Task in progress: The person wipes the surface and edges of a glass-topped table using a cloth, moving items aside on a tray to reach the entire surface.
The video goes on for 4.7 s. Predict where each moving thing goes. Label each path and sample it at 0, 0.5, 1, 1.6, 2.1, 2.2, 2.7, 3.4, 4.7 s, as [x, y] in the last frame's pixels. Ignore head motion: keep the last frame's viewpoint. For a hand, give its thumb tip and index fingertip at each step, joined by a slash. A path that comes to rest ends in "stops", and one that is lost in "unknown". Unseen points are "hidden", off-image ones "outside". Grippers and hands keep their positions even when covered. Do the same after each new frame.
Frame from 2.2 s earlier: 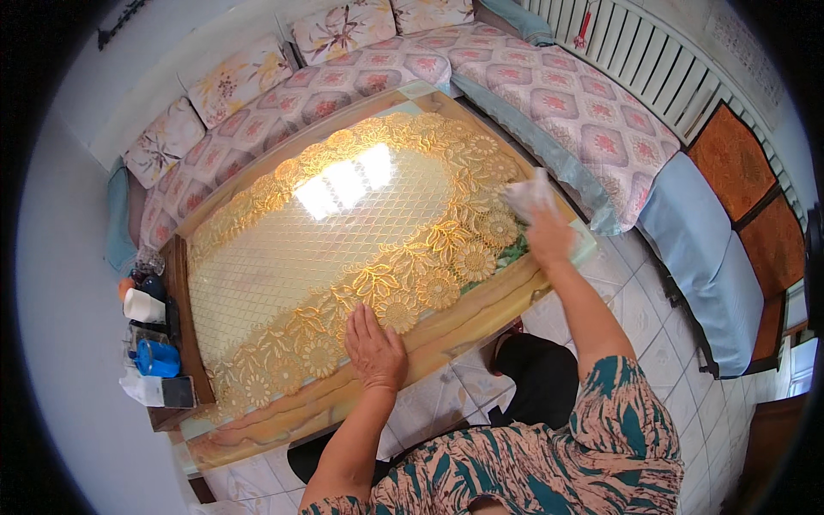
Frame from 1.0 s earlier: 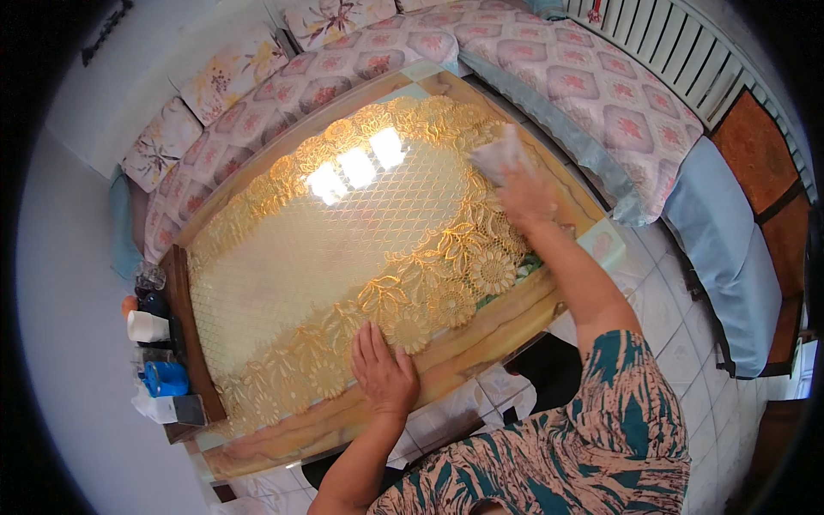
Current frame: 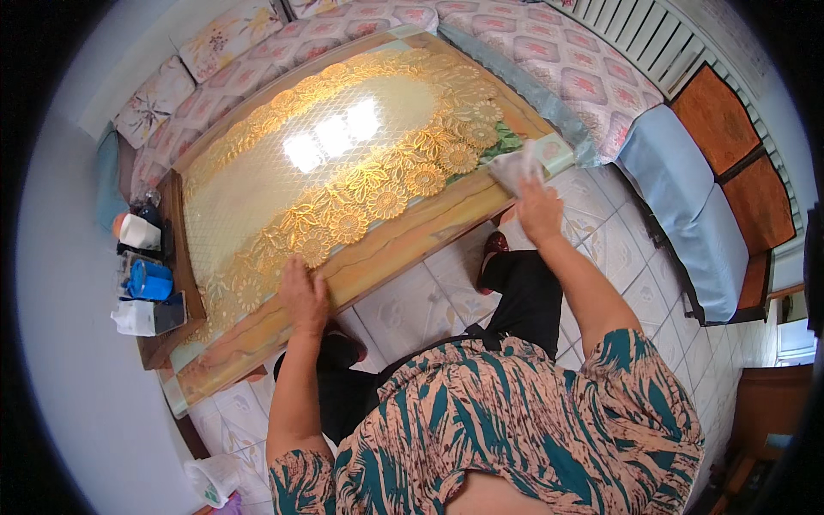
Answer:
light gray cleaning cloth: [518, 169] [349, 254] [540, 156] [343, 190] [552, 128] [566, 138] [395, 221] [377, 250] [358, 273]
left hand: [317, 277]/[297, 258] [288, 283]/[265, 277] [289, 288]/[265, 282] [288, 292]/[264, 284] [288, 295]/[266, 287] [289, 294]/[266, 287] [288, 286]/[264, 281] [293, 284]/[270, 278] [362, 304]/[350, 282]
right hand: [519, 205]/[515, 185] [381, 276]/[364, 259] [531, 187]/[532, 168] [365, 211]/[351, 192] [545, 151]/[551, 137] [556, 161]/[562, 148] [429, 248]/[412, 227] [411, 269]/[395, 253] [386, 299]/[372, 272]

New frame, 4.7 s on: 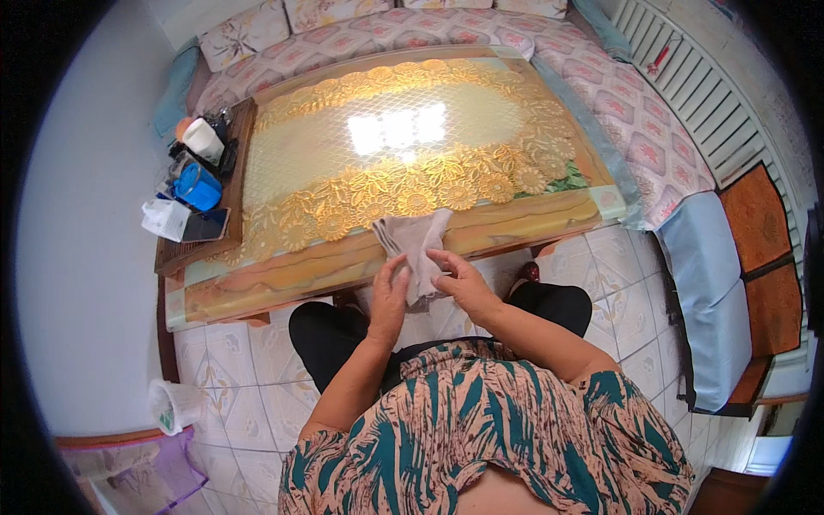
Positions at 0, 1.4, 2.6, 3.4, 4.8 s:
light gray cleaning cloth: [413, 250] [268, 231] [277, 272] [187, 298] [474, 215]
left hand: [407, 280]/[401, 257] [285, 257]/[266, 238] [279, 313]/[266, 284] [204, 320]/[198, 314] [444, 244]/[458, 221]
right hand: [433, 282]/[427, 254] [509, 256]/[509, 247] [518, 248]/[521, 243] [520, 254]/[523, 243] [513, 252]/[507, 249]

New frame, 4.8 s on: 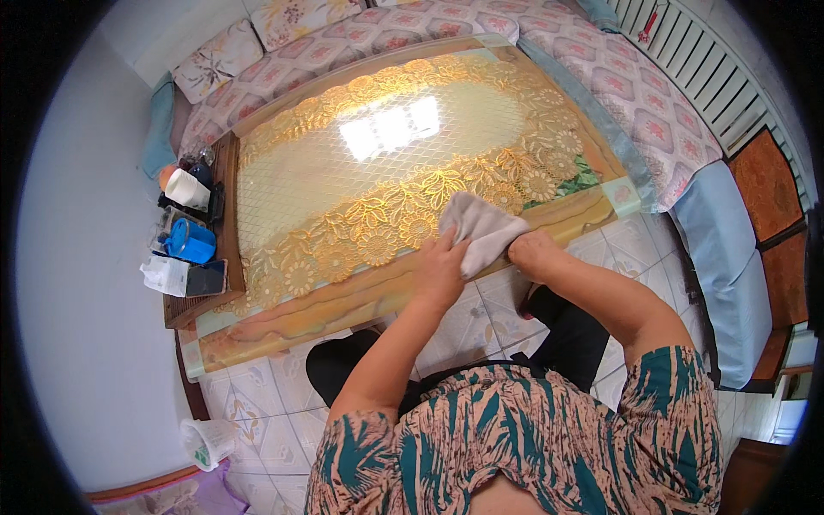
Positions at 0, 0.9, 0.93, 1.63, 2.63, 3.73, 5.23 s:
light gray cleaning cloth: [479, 232] [332, 248] [317, 251] [279, 248] [262, 271] [286, 260] [442, 241]
left hand: [452, 266]/[463, 240] [346, 286]/[334, 262] [336, 286]/[324, 263] [308, 257]/[288, 239] [291, 291]/[271, 268] [312, 290]/[295, 262] [402, 264]/[400, 255]
right hand: [525, 263]/[518, 260] [521, 260]/[515, 259] [521, 261]/[515, 259] [522, 263]/[519, 264] [518, 262]/[515, 264] [514, 262]/[514, 261] [475, 255]/[482, 250]

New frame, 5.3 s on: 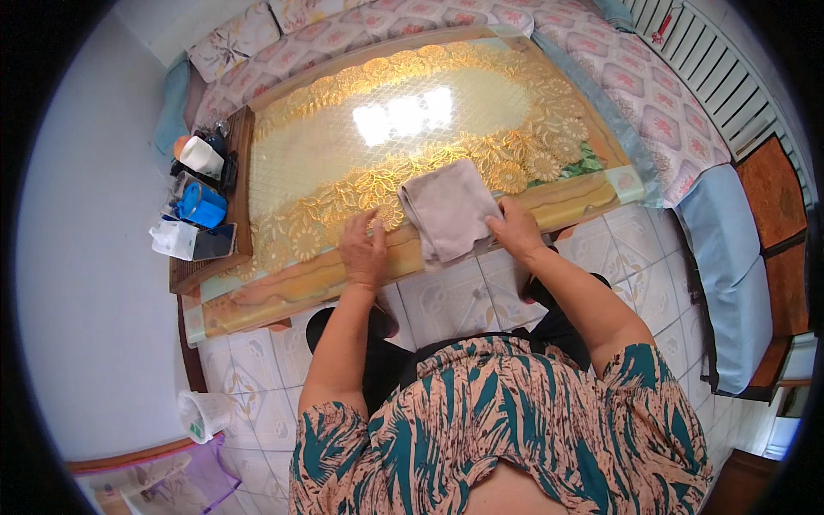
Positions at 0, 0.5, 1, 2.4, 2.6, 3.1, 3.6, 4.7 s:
light gray cleaning cloth: [449, 212] [460, 205] [541, 145] [316, 185] [280, 188] [420, 75] [605, 123] [495, 108]
left hand: [384, 223]/[379, 213] [369, 209]/[345, 195] [370, 213]/[346, 198] [366, 221]/[346, 212] [371, 228]/[353, 215] [362, 233]/[347, 217] [357, 233]/[342, 219] [355, 224]/[341, 214]
right hand: [485, 222]/[494, 208] [426, 245]/[426, 202] [529, 178]/[537, 149] [334, 213]/[312, 194] [297, 211]/[279, 193] [413, 97]/[418, 78] [591, 135]/[604, 124] [489, 130]/[496, 109]

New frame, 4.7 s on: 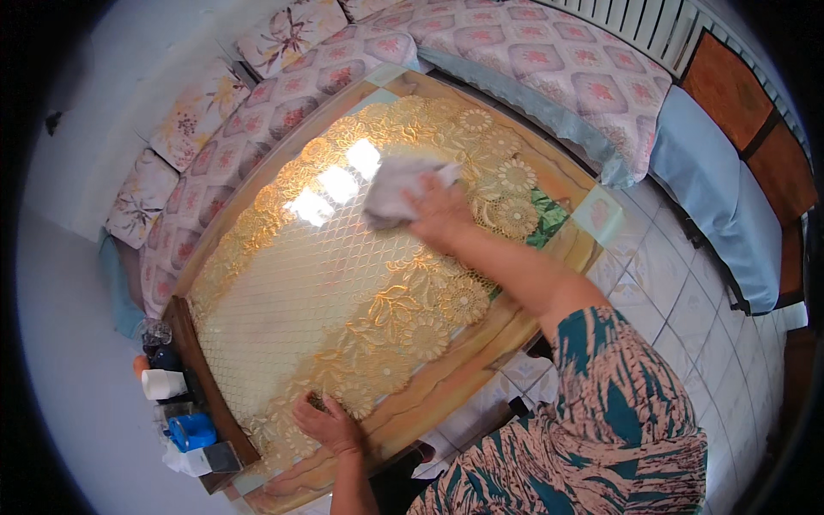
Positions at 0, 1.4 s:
light gray cleaning cloth: [406, 192] [392, 369]
left hand: [327, 400]/[309, 395] [573, 503]/[578, 480]
right hand: [411, 225]/[408, 192] [410, 401]/[392, 375]

